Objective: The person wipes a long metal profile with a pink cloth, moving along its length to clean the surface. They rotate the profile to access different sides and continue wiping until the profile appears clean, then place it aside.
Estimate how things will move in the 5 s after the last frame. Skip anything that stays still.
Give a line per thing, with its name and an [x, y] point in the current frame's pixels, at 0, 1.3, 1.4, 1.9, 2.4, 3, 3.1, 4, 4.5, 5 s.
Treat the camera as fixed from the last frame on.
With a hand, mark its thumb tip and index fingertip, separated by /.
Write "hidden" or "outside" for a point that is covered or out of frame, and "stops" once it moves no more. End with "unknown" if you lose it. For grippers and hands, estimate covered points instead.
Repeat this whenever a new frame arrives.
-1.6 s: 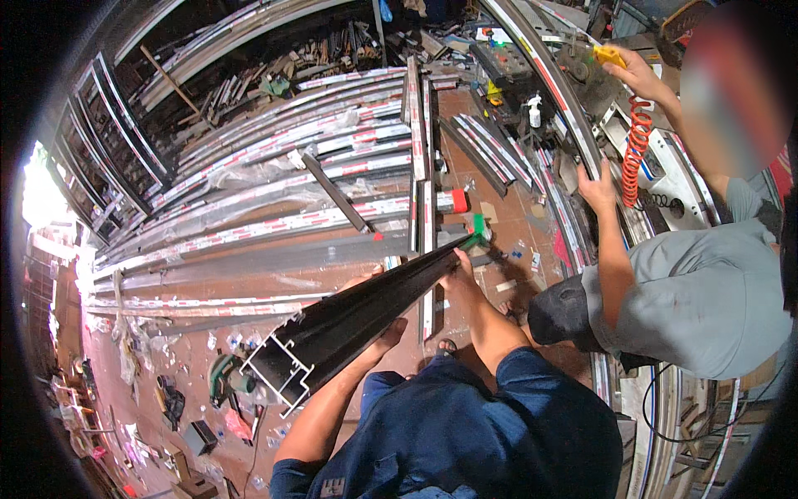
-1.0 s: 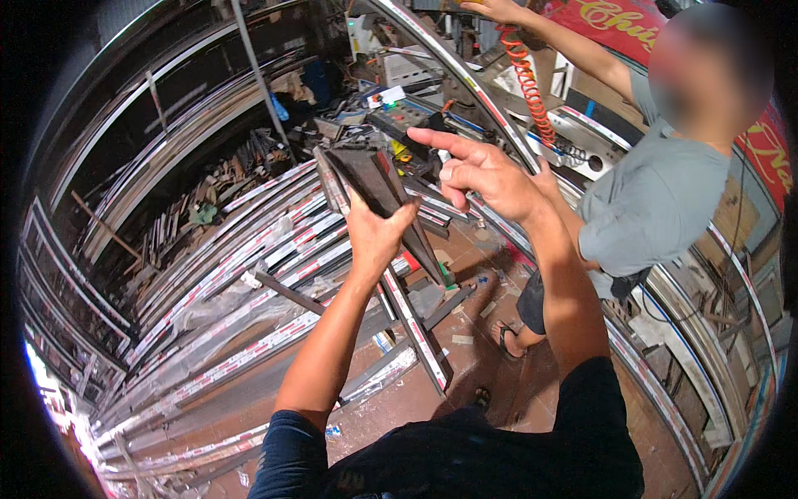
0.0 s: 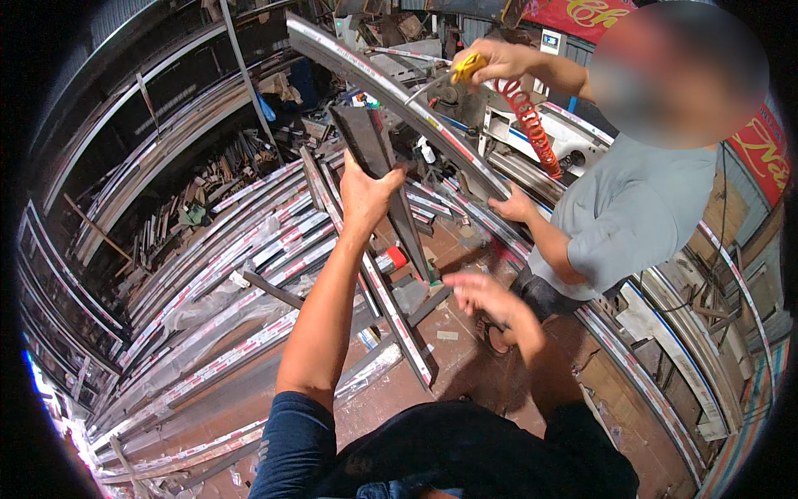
long black aluminium profile: [389, 185] [344, 235] [334, 282] [336, 386] [345, 402] [339, 416] [340, 418] [370, 408] [381, 409] [380, 416]
left hand: [403, 168]/[372, 146] [341, 235]/[325, 222] [305, 294]/[291, 281] [272, 466]/[266, 456] [301, 480]/[295, 475] [312, 480]/[300, 472] [314, 483]/[308, 475] outside outside outside
right hand: [455, 289]/[445, 282] [508, 394]/[504, 398] [516, 397]/[512, 400] [542, 400]/[542, 403] [535, 395]/[536, 398] [500, 381]/[501, 384] [475, 382]/[473, 385] [383, 330]/[362, 350] [373, 337]/[354, 346] [370, 344]/[354, 358]

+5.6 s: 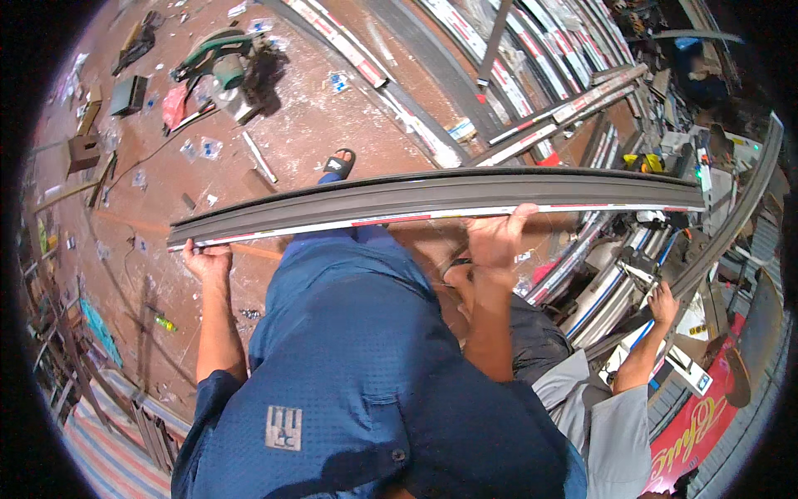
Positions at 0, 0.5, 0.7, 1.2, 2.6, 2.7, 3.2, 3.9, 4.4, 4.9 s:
long black aluminium profile: [436, 196] [449, 200] [449, 202] [446, 204] [482, 220] [477, 219] [457, 205] [339, 177] [524, 181] [615, 252]
left hand: [190, 238]/[196, 225] [180, 234]/[192, 217] [178, 234]/[190, 219] [177, 245]/[189, 230] [182, 243]/[197, 219] [175, 240]/[191, 220] [171, 237]/[191, 221] [38, 242]/[58, 158] outside [752, 281]/[769, 237]
right hand: [533, 213]/[503, 181] [527, 215]/[498, 180] [525, 222]/[497, 181] [520, 223]/[494, 186] [524, 249]/[501, 205] [522, 249]/[499, 205] [524, 231]/[494, 197] [447, 188]/[406, 168] [537, 257]/[519, 251] [585, 382]/[583, 384]

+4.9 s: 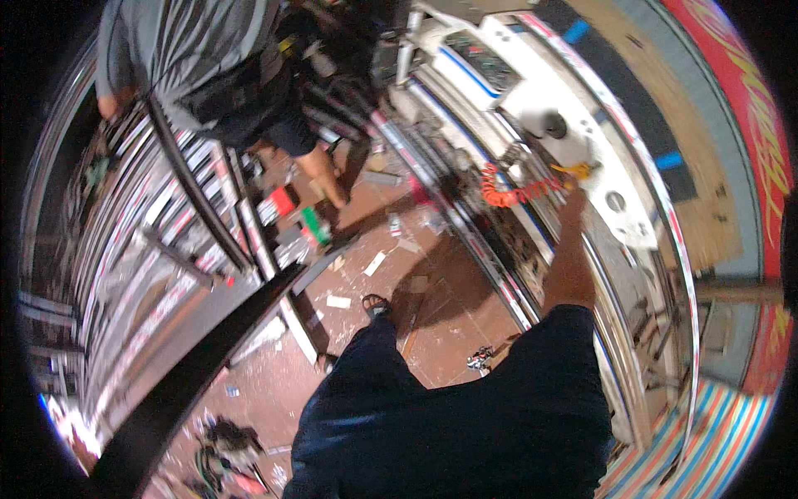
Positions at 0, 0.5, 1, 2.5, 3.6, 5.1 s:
long black aluminium profile: [206, 359] [156, 365] [141, 374] [156, 482] [159, 462] [176, 474]
yellow air blow gun with orange coiled hose: [575, 171] [573, 184] [529, 204] [146, 494] [178, 420] [196, 403]
right hand: [566, 182]/[572, 181] [573, 183]/[570, 184] [528, 208]/[524, 210] [157, 490]/[147, 475] [190, 414]/[183, 400] [211, 394]/[217, 388]

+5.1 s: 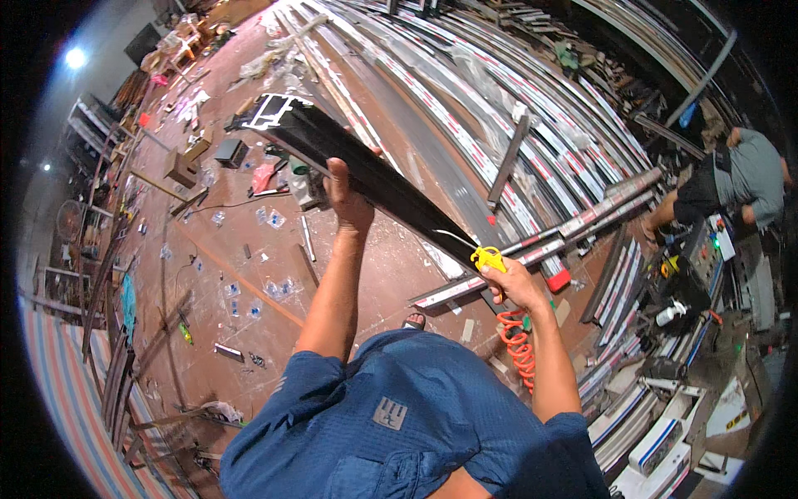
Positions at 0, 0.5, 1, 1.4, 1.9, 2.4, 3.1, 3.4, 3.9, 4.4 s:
long black aluminium profile: [380, 185] [399, 193] [423, 223] [420, 248] [412, 263] [399, 281] [407, 272] [419, 259] [358, 226] [331, 202]
yellow air blow gun with orange coiled hose: [487, 259] [421, 220] [488, 287] [504, 299] [523, 307] [533, 309] [531, 310] [516, 303] [442, 269] [351, 194]
left hand: [327, 164]/[347, 133] [331, 146]/[353, 142] [313, 146]/[335, 144] [267, 143]/[273, 136] [273, 134]/[279, 119] [290, 111]/[301, 97] [272, 141]/[282, 112] [282, 187]/[297, 143] [256, 226]/[305, 169] [280, 202]/[316, 173]
right hand: [481, 268]/[482, 272] [421, 234]/[435, 226] [484, 292]/[491, 291] [500, 303]/[504, 306] [520, 307]/[521, 313] [529, 311]/[530, 318] [529, 314]/[529, 319] [515, 309]/[516, 313] [439, 278]/[438, 281] [341, 207]/[347, 199]

